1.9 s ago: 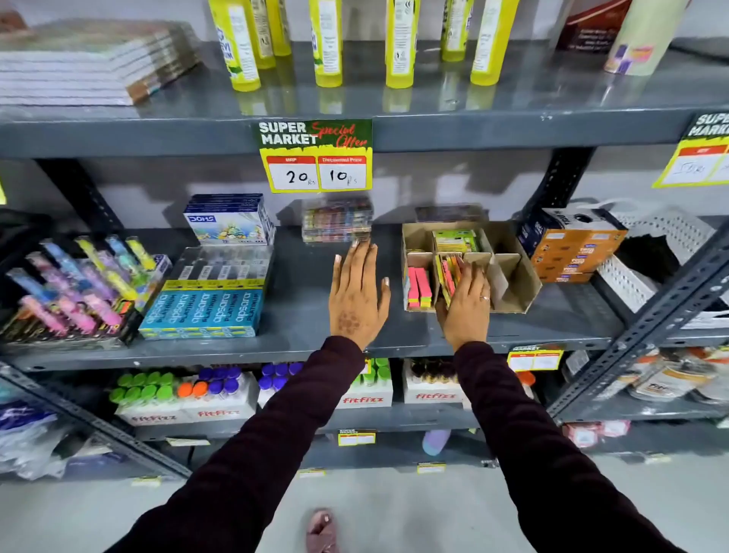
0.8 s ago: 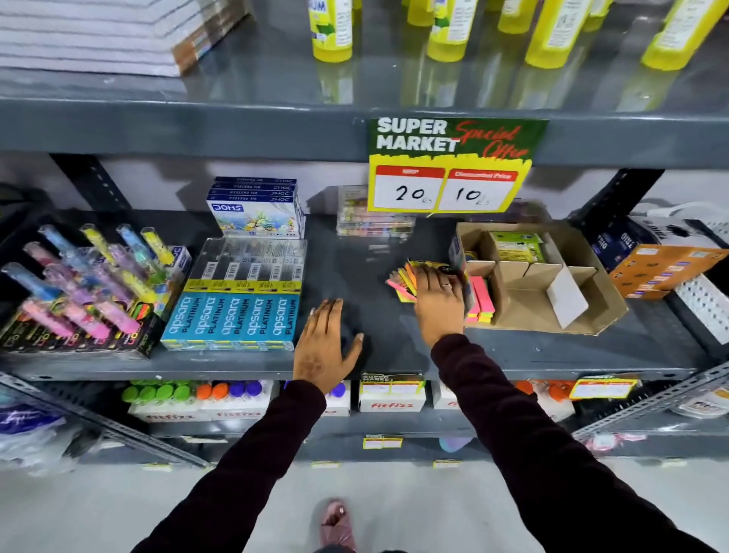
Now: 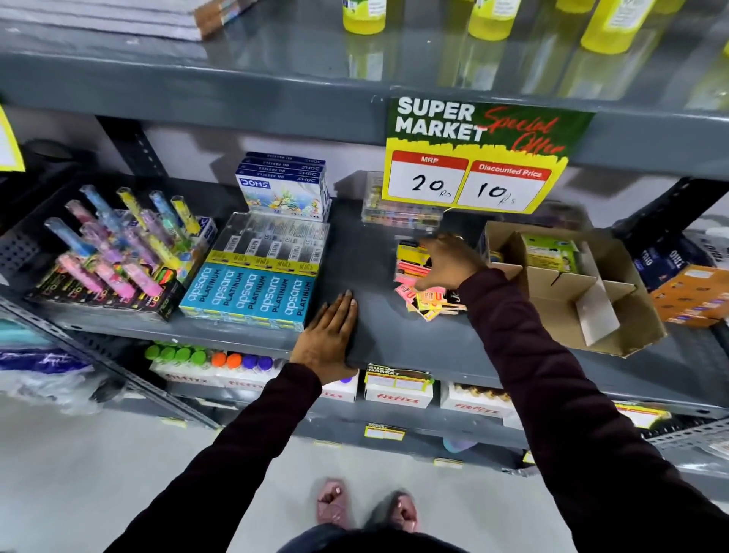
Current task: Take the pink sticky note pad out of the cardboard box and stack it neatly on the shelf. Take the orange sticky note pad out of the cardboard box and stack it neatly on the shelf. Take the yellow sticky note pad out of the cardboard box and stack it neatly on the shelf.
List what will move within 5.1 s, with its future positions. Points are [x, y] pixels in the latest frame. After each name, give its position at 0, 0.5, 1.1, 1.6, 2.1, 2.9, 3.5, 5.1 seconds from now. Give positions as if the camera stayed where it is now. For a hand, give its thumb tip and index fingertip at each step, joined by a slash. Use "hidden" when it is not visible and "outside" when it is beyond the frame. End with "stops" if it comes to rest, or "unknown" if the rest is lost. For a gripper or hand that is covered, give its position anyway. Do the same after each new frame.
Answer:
pink sticky note pad: [412, 271] [366, 256] [358, 250] stops
pink sticky note pad: [409, 293] [409, 293] [409, 293] [409, 293] [409, 293] [409, 293] [409, 293] [366, 223]
orange sticky note pad: hidden hidden hidden [428, 280] [418, 270] [403, 245] stops
yellow sticky note pad: hidden hidden hidden hidden [441, 291] [436, 288] [431, 285] [382, 326]
left hand: [361, 374]/[347, 312] [362, 371]/[346, 316] [364, 364]/[347, 311] [348, 367]/[340, 315] [347, 357]/[340, 317] [342, 358]/[338, 320] [344, 358]/[336, 322] [339, 373]/[340, 319]
right hand: [408, 285]/[417, 246] [373, 252]/[378, 230] [370, 260]/[374, 236] [433, 307]/[427, 260] [418, 266]/[414, 247] [409, 262]/[400, 260] [445, 299]/[439, 263] [380, 227]/[375, 222]

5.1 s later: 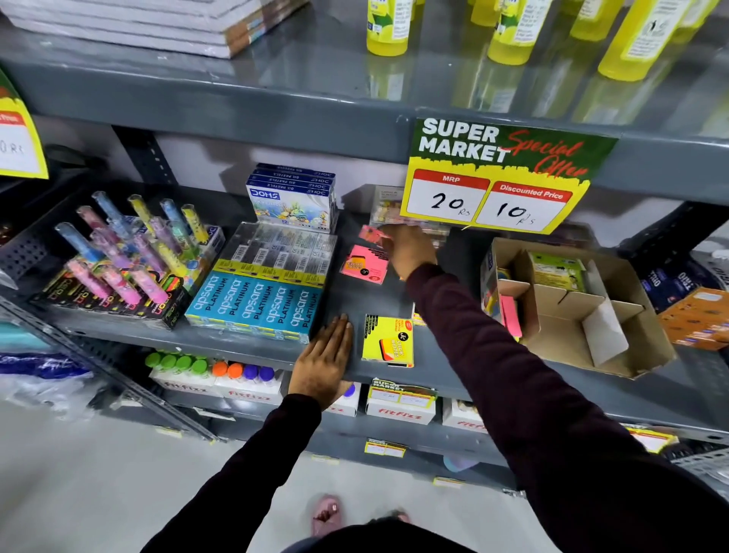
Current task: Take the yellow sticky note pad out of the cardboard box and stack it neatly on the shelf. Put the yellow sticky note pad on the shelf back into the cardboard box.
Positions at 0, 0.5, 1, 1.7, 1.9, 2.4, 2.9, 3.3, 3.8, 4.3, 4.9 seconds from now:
pink sticky note pad: [374, 236] [354, 263] [363, 262] stops
orange sticky note pad: [449, 304] [449, 304] [443, 292] [438, 281] [418, 262] stops
yellow sticky note pad: [418, 317] [418, 317] [418, 317] [418, 317] [418, 317] [435, 297] [394, 308] [390, 347] [388, 351] [412, 334] [566, 320]
left hand: [342, 386]/[344, 331] [341, 368]/[342, 316] [341, 379]/[344, 327] [350, 374]/[345, 330] [349, 373]/[343, 329] [347, 371]/[345, 330] [347, 383]/[344, 329] [344, 387]/[345, 330] [349, 376]/[343, 327] [347, 384]/[343, 330] [339, 390]/[341, 330]
right hand: [387, 240]/[383, 235] [359, 284]/[368, 250] [367, 270]/[382, 249] [435, 278]/[441, 262] [433, 250]/[421, 238] [442, 317]/[441, 280] [406, 321]/[395, 304] [391, 374]/[384, 329] [396, 370]/[383, 311] [407, 347]/[428, 293] [537, 319]/[566, 338]

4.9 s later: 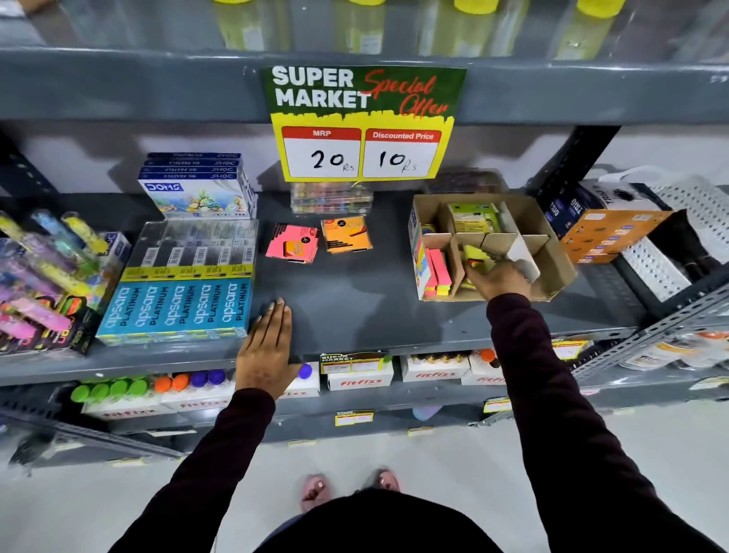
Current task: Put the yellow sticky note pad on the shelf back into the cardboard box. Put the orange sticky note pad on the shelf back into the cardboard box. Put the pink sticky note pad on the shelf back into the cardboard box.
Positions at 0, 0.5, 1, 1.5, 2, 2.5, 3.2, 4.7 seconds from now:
pink sticky note pad: [293, 243] [293, 243] [293, 243] [293, 243] [293, 243] [293, 243] [293, 243] [484, 248]
orange sticky note pad: [346, 234] [346, 234] [346, 234] [346, 234] [343, 229] [484, 232] [483, 259] hidden
yellow sticky note pad: [478, 260] [473, 272] [469, 277] [470, 277] [470, 277] [470, 277] hidden hidden
left hand: [292, 374]/[281, 316] [292, 374]/[283, 313] [298, 375]/[283, 313] [293, 357]/[285, 316] [293, 362]/[285, 315] [292, 363]/[281, 314] [287, 367]/[281, 312] [298, 352]/[283, 313]
right hand: [463, 265]/[491, 278] [474, 276]/[482, 275] [476, 299]/[480, 278] [378, 230]/[391, 220] [323, 249]/[364, 223] [467, 248]/[517, 238] [465, 247]/[481, 240] [462, 259]/[507, 264]

